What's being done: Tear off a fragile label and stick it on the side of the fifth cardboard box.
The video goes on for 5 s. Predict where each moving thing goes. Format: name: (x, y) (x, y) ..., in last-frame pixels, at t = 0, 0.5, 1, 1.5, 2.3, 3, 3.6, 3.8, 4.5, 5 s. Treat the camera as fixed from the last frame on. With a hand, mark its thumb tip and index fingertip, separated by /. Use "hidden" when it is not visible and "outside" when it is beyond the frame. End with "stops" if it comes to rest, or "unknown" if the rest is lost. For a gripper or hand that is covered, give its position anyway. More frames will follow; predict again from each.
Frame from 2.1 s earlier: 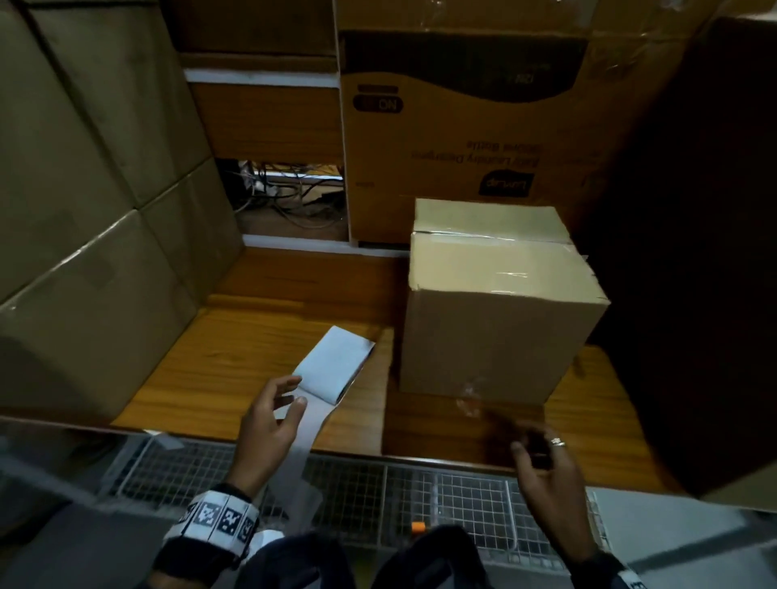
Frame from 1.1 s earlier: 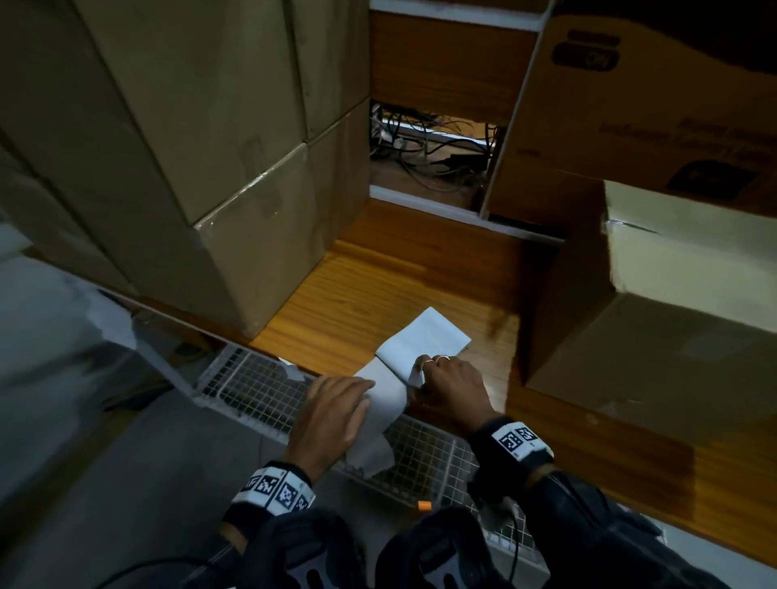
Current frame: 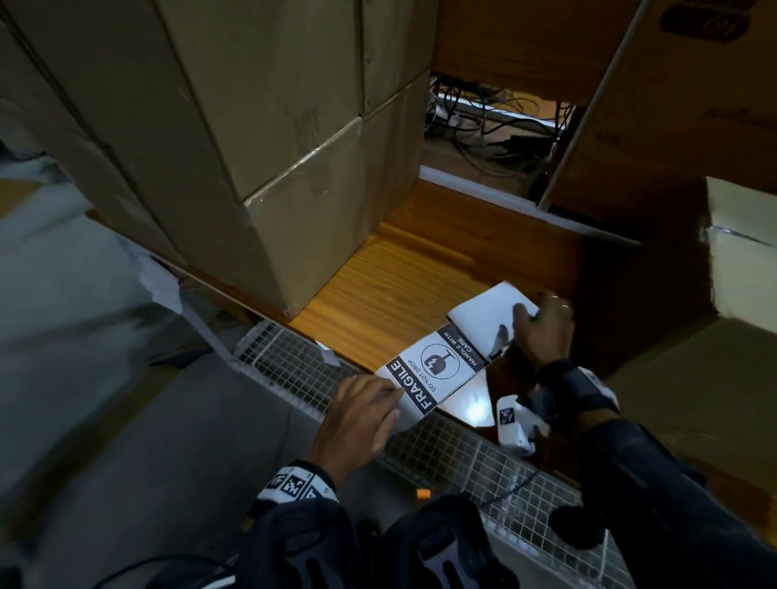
folded white strip of labels: (480, 328) (482, 333) (484, 339) (481, 342) (454, 352) (465, 345) (530, 336) stops
fragile label: (435, 363) (432, 369) (450, 375) (452, 373) (474, 368) (558, 312) (483, 375) (503, 357) (605, 451) (700, 470)
left hand: (395, 412)/(403, 393) (387, 401)/(372, 384) (402, 407)/(407, 399) (399, 407)/(411, 401) (383, 402)/(393, 401) (365, 388)/(369, 374) (470, 364)/(485, 372) (493, 371)/(500, 363) (594, 453)/(576, 434) (722, 450)/(718, 436)
right hand: (518, 306)/(528, 305) (418, 418)/(420, 399) (413, 418)/(422, 403) (416, 399)/(419, 403) (497, 348)/(496, 360) (599, 293)/(593, 295) (477, 421)/(474, 410) (505, 438)/(514, 416) (652, 448)/(661, 414) (751, 536)/(776, 500)

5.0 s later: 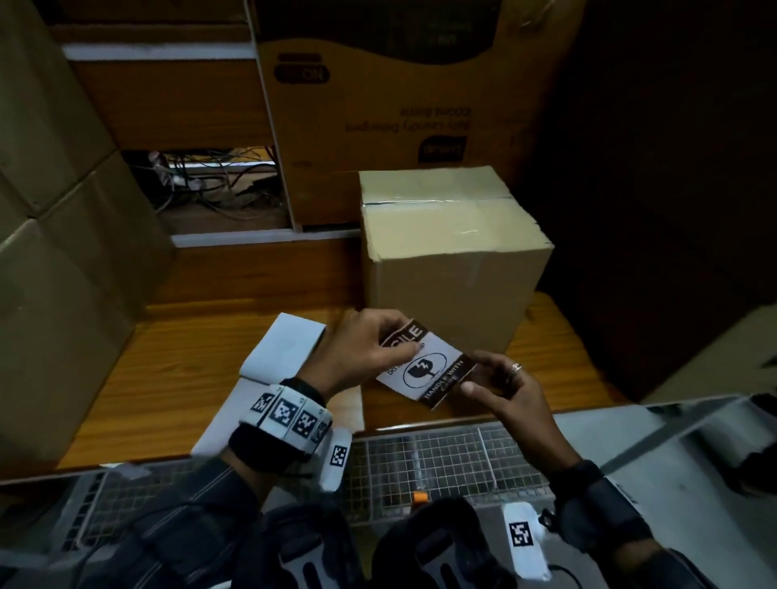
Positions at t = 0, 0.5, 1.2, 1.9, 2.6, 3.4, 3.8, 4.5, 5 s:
fragile label: (424, 367) (482, 357) (513, 308) (510, 306) (504, 305) (502, 294) stops
left hand: (419, 346)/(416, 339) (490, 317)/(491, 295) (510, 256)/(504, 238) (508, 254)/(501, 242) (507, 256)/(500, 245) (506, 256)/(500, 246) (507, 256)/(499, 245) (448, 286)/(446, 267) (434, 292)/(423, 268)
right hand: (466, 389)/(473, 357) (505, 350)/(502, 347) (531, 295)/(523, 294) (529, 293)/(522, 292) (524, 285)/(518, 295) (500, 289)/(507, 317) (480, 312)/(486, 339) (543, 280)/(562, 264) (533, 272)/(555, 249)

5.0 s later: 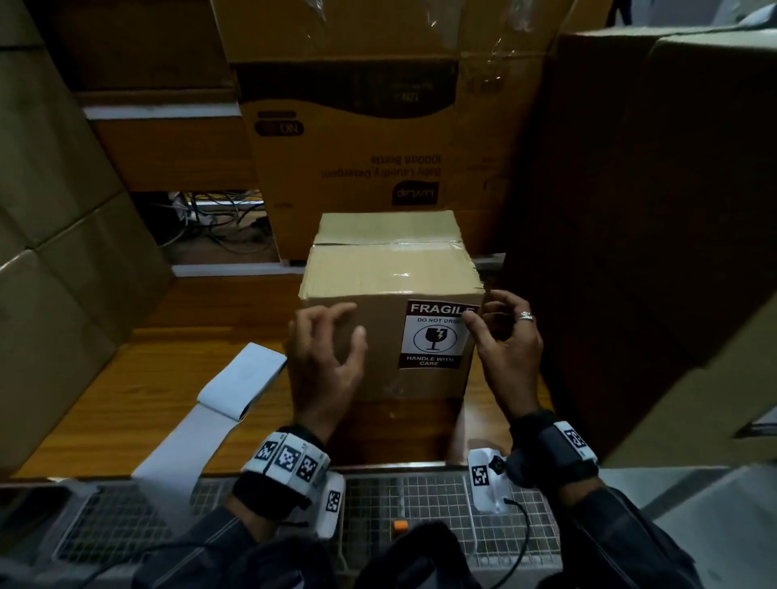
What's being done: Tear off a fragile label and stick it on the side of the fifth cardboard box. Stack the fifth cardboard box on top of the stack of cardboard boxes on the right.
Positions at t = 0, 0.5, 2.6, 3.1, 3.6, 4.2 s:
cardboard box with clear tape: (391, 307) (392, 309) hidden hidden hidden outside
fragile label: (436, 335) (436, 334) hidden hidden hidden outside
left hand: (360, 332)/(349, 308) (327, 350)/(296, 323) unknown
right hand: (467, 317)/(490, 295) (499, 304)/(493, 297) unknown

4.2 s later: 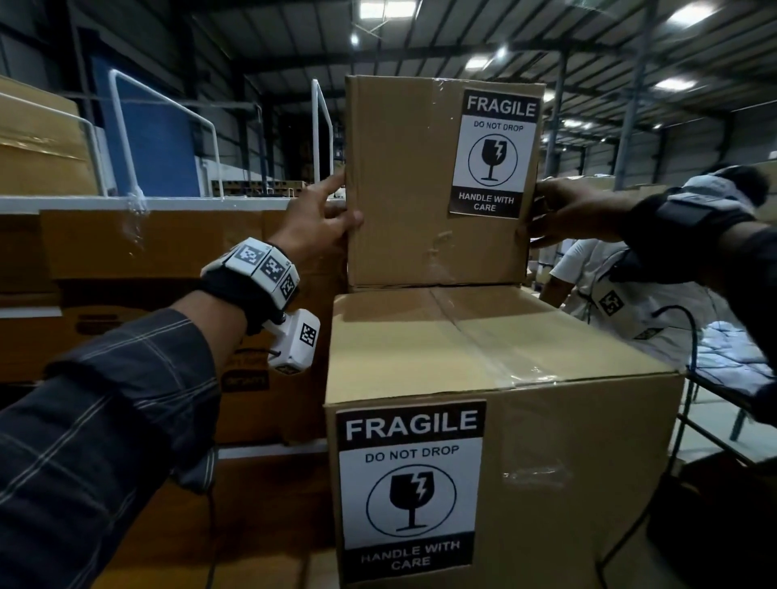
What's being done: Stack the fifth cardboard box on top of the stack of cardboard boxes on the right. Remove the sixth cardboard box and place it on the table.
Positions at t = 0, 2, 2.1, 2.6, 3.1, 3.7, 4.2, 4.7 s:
left hand: (360, 216)/(353, 171) outside outside outside unknown
right hand: (527, 239)/(505, 212) outside outside outside outside outside outside outside

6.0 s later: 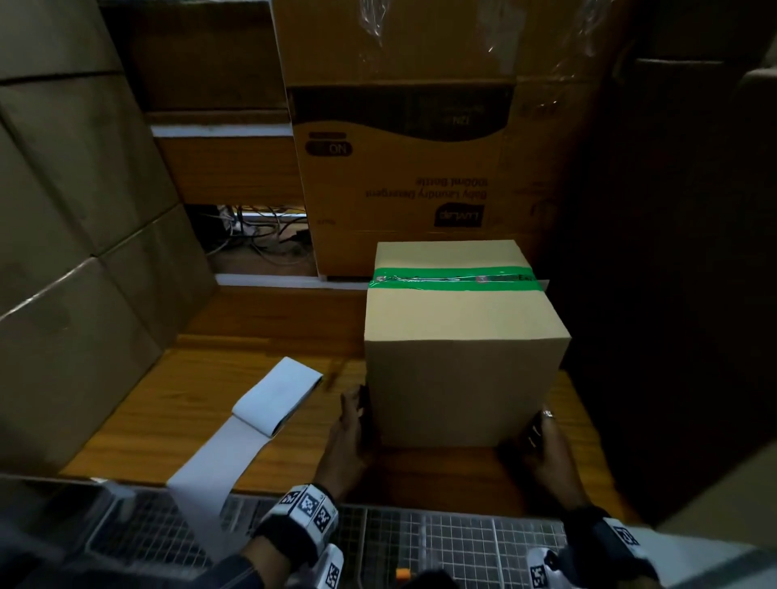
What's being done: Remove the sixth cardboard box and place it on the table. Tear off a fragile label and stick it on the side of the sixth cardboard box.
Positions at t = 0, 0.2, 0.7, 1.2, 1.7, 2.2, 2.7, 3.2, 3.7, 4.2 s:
cardboard box with green tape: (461, 344) (464, 344) (479, 345) stops
folded white strip of labels: (267, 407) (267, 407) (268, 405) (234, 431) (213, 439) (212, 438) (263, 399) (256, 409) (256, 412) (248, 418)
left hand: (389, 433)/(368, 377) (381, 437)/(366, 382) (249, 447)/(248, 425) (192, 504)/(203, 476) (153, 511)/(169, 488) (158, 518)/(167, 488) (146, 509)/(153, 481) (160, 508)/(152, 478) (166, 530)/(184, 535) (158, 516)/(171, 503)
right hand: (500, 442)/(518, 397) (500, 438)/(523, 397) (437, 529)/(429, 509) (228, 457)/(240, 458) (195, 465)/(215, 446) (192, 466)/(207, 454) (312, 362)/(311, 373) (190, 470)/(191, 462) (179, 507)/(182, 472) (175, 511)/(179, 497)

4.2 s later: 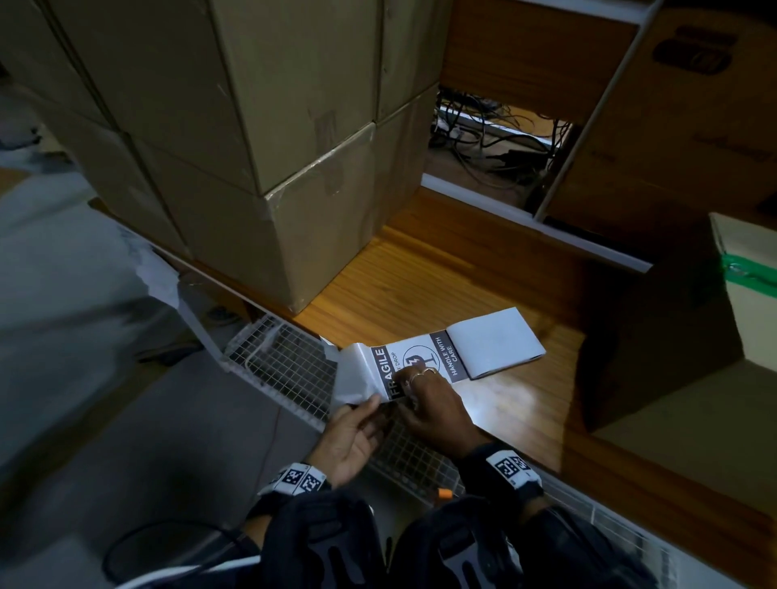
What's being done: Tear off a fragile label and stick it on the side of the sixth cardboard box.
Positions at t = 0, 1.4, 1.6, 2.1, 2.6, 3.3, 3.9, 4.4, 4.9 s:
folded white strip of labels: (476, 349) (418, 364) (431, 361) (451, 356) (478, 349) stops
fragile label: (419, 362) (438, 345) (467, 335) (525, 312) (438, 363) (514, 418) (644, 460) outside outside
left hand: (380, 399)/(382, 389) (369, 403)/(369, 397) (366, 408)/(366, 401) (360, 404)/(365, 409) (392, 332)/(439, 362) (513, 400)/(517, 401) (600, 437)/(600, 417) outside outside
right hand: (399, 404)/(396, 390) (470, 342)/(465, 354) (505, 331)/(500, 333) (560, 308)/(553, 308) (450, 390)/(443, 382) (548, 403)/(557, 370) (706, 491)/(699, 476) outside outside

